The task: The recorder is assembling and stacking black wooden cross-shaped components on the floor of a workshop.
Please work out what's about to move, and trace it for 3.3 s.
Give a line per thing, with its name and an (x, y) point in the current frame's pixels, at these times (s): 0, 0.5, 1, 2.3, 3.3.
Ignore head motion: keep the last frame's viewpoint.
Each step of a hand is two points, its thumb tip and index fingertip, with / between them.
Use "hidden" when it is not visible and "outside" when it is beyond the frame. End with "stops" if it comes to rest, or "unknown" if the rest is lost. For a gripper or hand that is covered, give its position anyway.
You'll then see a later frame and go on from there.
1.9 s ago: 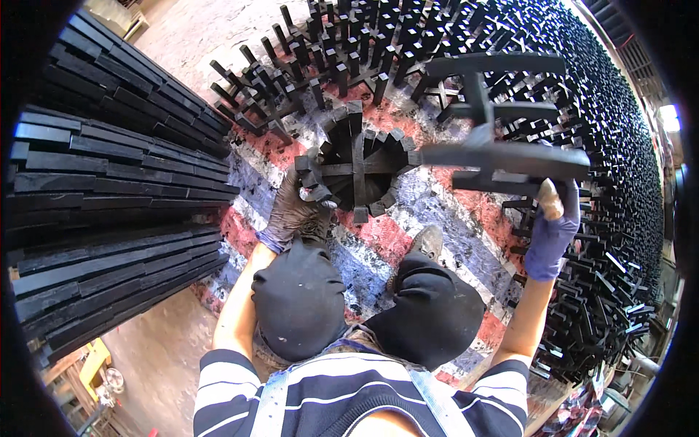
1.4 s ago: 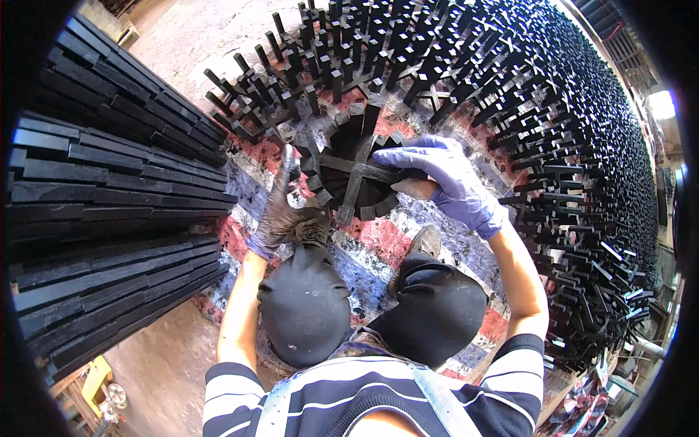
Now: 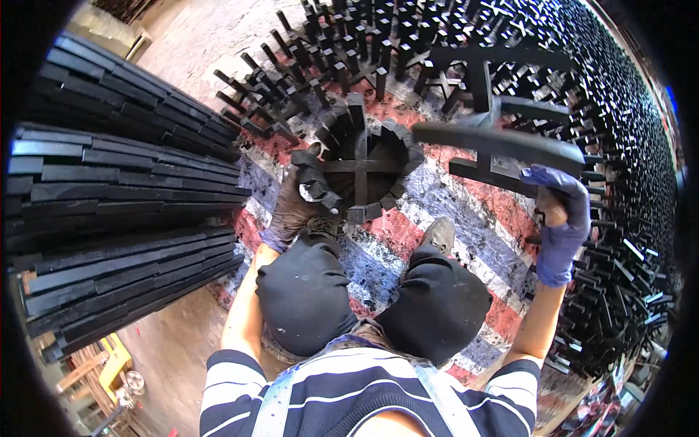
bundle of nested black wooden cross stands: (358, 166) (354, 171) (354, 171) (400, 155) hidden
black wooden cross stand: (494, 118) (358, 135) (352, 128) hidden hidden
left hand: (335, 207)/(312, 162) (342, 213)/(319, 155) (341, 194)/(325, 153) (355, 217)/(338, 175) unknown
right hand: (549, 197)/(556, 177) (464, 139)/(441, 121) (438, 135)/(417, 117) (423, 201)/(421, 194) unknown

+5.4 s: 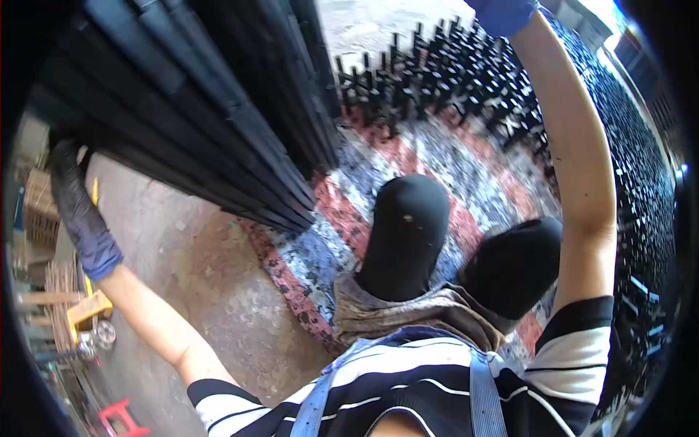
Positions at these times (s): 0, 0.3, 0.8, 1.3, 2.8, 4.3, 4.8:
black wooden cross stand: hidden hidden (389, 111) (413, 137) (467, 172) (459, 172) (461, 172)
black wooden cross stand: hidden hidden hidden (476, 115) (523, 151) (514, 217) (528, 206)
left hand: (68, 145)/(70, 123) (248, 83)/(186, 36) (409, 139)/(388, 114) (415, 157)/(412, 149) (442, 181)/(448, 170) (430, 175)/(435, 166) (436, 176)/(439, 166)
right hand: outside (536, 84)/(521, 67) (507, 131)/(502, 131) (472, 121)/(480, 118) (533, 183)/(539, 170) (523, 214)/(517, 230) (518, 236)/(539, 221)

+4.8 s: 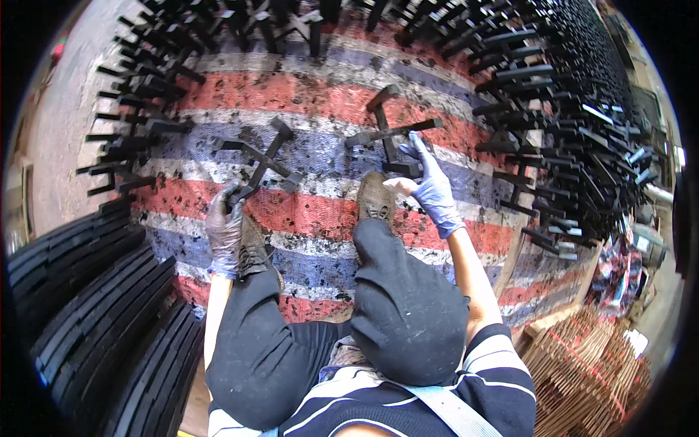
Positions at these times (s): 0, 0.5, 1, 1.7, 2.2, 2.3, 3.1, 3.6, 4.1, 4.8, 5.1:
black wooden cross stand: (263, 160) (273, 168) (275, 170) (275, 170) (275, 170) (275, 170) (275, 170) hidden hidden hidden hidden
black wooden cross stand: (387, 133) (279, 135) (271, 174) (266, 174) (261, 179) (261, 179) (261, 179) (261, 179) hidden hidden hidden
black wooden cross stand: hidden hidden hidden hidden (112, 192) (112, 192) (158, 191) (251, 162) (258, 185) (266, 180) (266, 180)
left hand: (239, 200)/(233, 185) (246, 198)/(239, 184) (263, 199)/(227, 167) (260, 198)/(233, 159) (233, 200)/(191, 163) (167, 182)/(129, 182) (209, 245)/(194, 216) (259, 215)/(233, 177) (263, 226)/(223, 198) (122, 140)/(99, 134) (105, 132)/(101, 135)
right hand: (396, 179)/(417, 137) (367, 158)/(361, 133) (327, 169)/(319, 131) (327, 196)/(310, 147) (329, 158)/(315, 132) (327, 155)/(315, 118) (275, 199)/(229, 95) (336, 164)/(334, 140) (303, 185)/(278, 167) (336, 152)/(314, 116) (349, 159)/(326, 127)

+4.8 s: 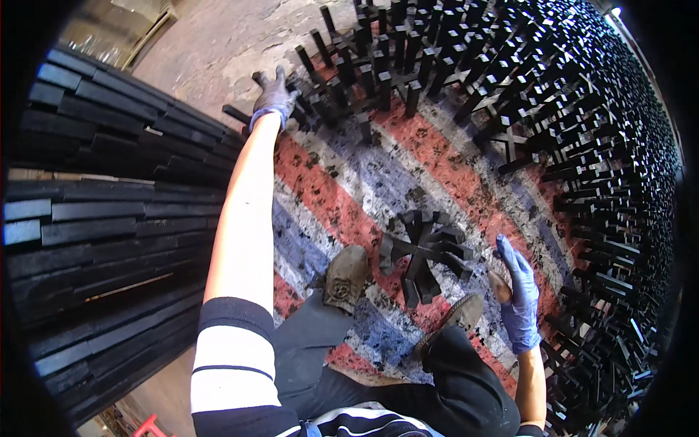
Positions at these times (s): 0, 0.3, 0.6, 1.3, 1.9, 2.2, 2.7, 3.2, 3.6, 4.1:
black wooden cross stand: hidden hidden hidden hidden (532, 331) (515, 296) (418, 253) (412, 252) (419, 250) hidden
black wooden cross stand: (278, 96) (287, 83) (344, 23) (536, 308) (522, 277) (522, 277) (522, 277) (522, 277) (519, 273) (474, 256)
left hand: (297, 91)/(280, 65) (292, 70)/(285, 69) (338, 17)/(332, 5) (535, 275)/(562, 262) (354, 242)/(382, 212) (384, 270)/(383, 217) (385, 290)/(354, 221) (389, 288)/(377, 218) (396, 285)/(383, 217) (395, 266)/(381, 211)
right hand: (494, 277)/(503, 245) (498, 289)/(504, 259) (523, 304)/(533, 283) (548, 369)/(560, 359) (546, 360)/(554, 352) (538, 356)/(556, 343) (447, 298)/(456, 271) (458, 296)/(483, 255) (537, 300)/(543, 294) (525, 317)/(546, 294)

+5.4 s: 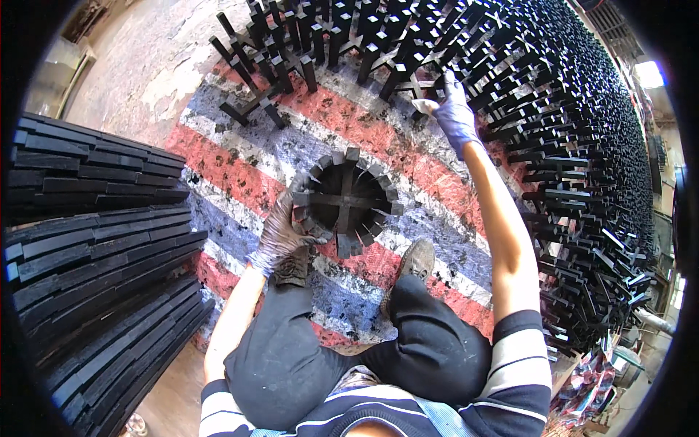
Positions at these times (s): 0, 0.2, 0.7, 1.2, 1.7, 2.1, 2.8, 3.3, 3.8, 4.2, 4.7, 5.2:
black wooden cross stand: (417, 87) (409, 92) (363, 181) (328, 199) (304, 206) (304, 206) (304, 206) hidden hidden hidden hidden hidden
black wooden cross stand: (253, 109) (253, 109) (253, 109) (253, 109) (253, 109) (278, 91) (307, 203) (304, 201) (313, 199) (315, 202) (330, 196) (330, 191)
left hand: (328, 244)/(301, 175) (319, 244)/(290, 194) (327, 241)/(280, 186) (309, 242)/(268, 166) (311, 244)/(282, 192) (310, 250)/(276, 194) (306, 245)/(257, 186) (298, 240)/(251, 171) (301, 251)/(275, 188) (297, 239)/(282, 197) (308, 250)/(286, 199) (292, 241)/(287, 197)
right hand: (422, 102)/(450, 71) (418, 107)/(427, 103) (453, 214)/(454, 193) (393, 222)/(380, 201) (297, 110)/(274, 77) (322, 74)/(303, 64) (398, 217)/(365, 197) (382, 211)/(343, 188) (389, 221)/(337, 192) (389, 212)/(336, 190) (391, 191)/(355, 168) (394, 180)/(372, 154)

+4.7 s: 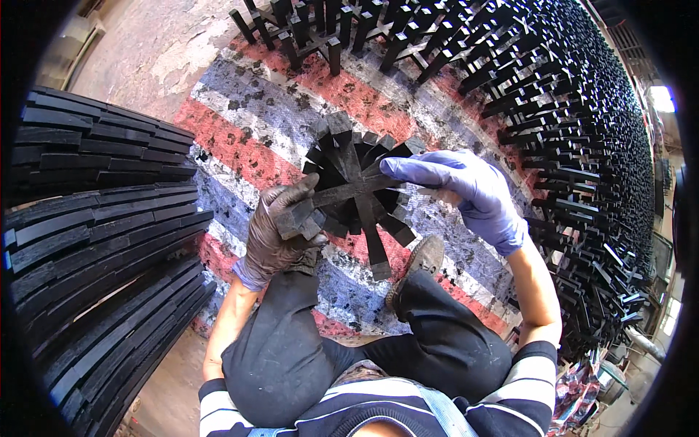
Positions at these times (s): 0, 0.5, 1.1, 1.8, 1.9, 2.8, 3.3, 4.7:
black wooden cross stand: hidden hidden (451, 63) (438, 65) (448, 75) (374, 209) (357, 203) hidden
black wooden cross stand: hidden hidden hidden hidden hidden hidden (411, 126) (413, 233)
left hand: (328, 242)/(311, 187) (318, 233)/(314, 185) (330, 233)/(317, 189) (322, 233)/(309, 195) (318, 234)/(305, 194) (316, 223)/(309, 189) (298, 214)/(284, 169) (296, 213)/(298, 189)
right hand: (430, 192)/(398, 165) (434, 182)/(416, 152) (454, 90)/(462, 59) (470, 75)/(470, 69) (482, 75)/(483, 63) (485, 209)/(491, 183) (431, 197)/(420, 174) (520, 237)/(528, 209)

